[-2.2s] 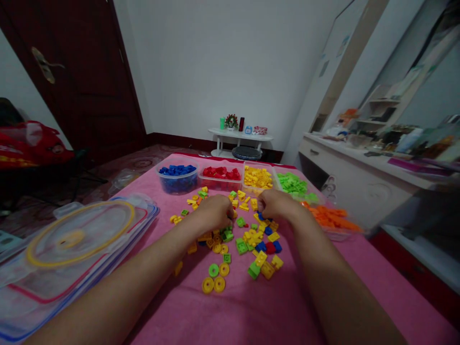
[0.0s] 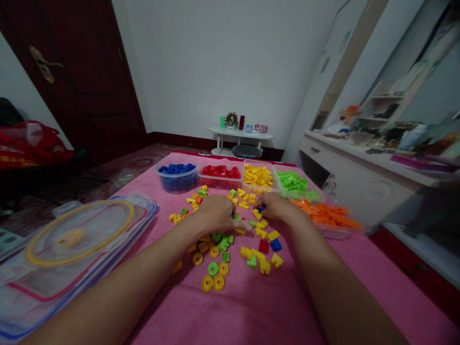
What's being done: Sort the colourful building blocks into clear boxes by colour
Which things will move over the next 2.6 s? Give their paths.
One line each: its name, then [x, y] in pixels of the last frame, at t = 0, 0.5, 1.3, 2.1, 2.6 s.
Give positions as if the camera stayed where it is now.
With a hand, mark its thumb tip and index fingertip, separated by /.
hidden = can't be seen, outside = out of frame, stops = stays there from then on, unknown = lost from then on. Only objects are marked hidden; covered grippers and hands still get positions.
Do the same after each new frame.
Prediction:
blue building block: [233, 215] [231, 204] hidden hidden hidden
small bunch of blue blocks: [262, 208] [258, 193] hidden hidden hidden
left hand: [247, 228]/[229, 219] [236, 182]/[242, 197] [194, 152]/[193, 153] unknown
right hand: [266, 214]/[254, 209] [257, 199]/[250, 193] [242, 190]/[237, 186] [241, 217]/[238, 217] [234, 234]/[233, 236]

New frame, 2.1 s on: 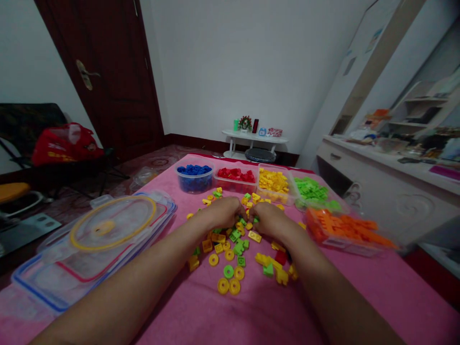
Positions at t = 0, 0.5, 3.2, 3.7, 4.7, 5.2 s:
right hand: [257, 223]/[253, 222] [250, 239]/[249, 241] unknown

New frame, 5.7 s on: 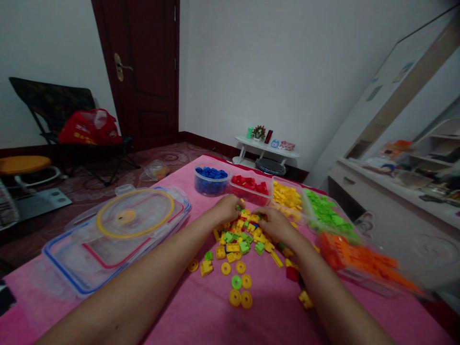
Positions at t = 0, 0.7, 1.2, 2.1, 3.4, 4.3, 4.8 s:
small bunch of green blocks: [239, 207] [244, 214] [250, 204] [253, 205] hidden hidden hidden
handful of green blocks: hidden [268, 246] [268, 237] [263, 243] [260, 233] [274, 223] [291, 212]
left hand: [240, 213]/[244, 210] [241, 217]/[248, 213] [251, 206]/[253, 203] [254, 208]/[257, 205] [243, 231]/[246, 231] [249, 211]/[246, 213] [266, 197]/[267, 198]
right hand: [263, 222]/[252, 214] [270, 253]/[261, 242] [271, 240]/[263, 237] [261, 250]/[259, 238] [254, 239]/[256, 240] [266, 210]/[267, 218] [289, 200]/[284, 199]

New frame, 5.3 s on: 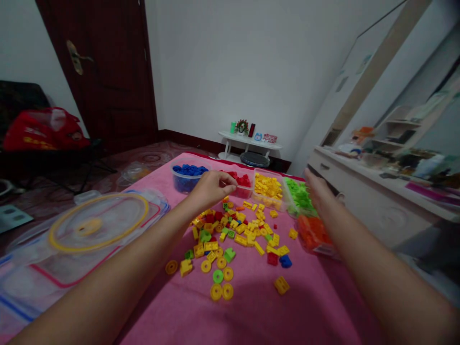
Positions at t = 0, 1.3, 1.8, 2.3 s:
green building block: hidden [236, 229] [239, 225] [238, 219]
left hand: [234, 188]/[236, 188] [198, 222]/[197, 218] [208, 228]/[214, 227] [212, 235]/[211, 225]
right hand: [303, 168]/[299, 172] [232, 231]/[234, 233] [230, 229]/[222, 228] [229, 222]/[230, 221]

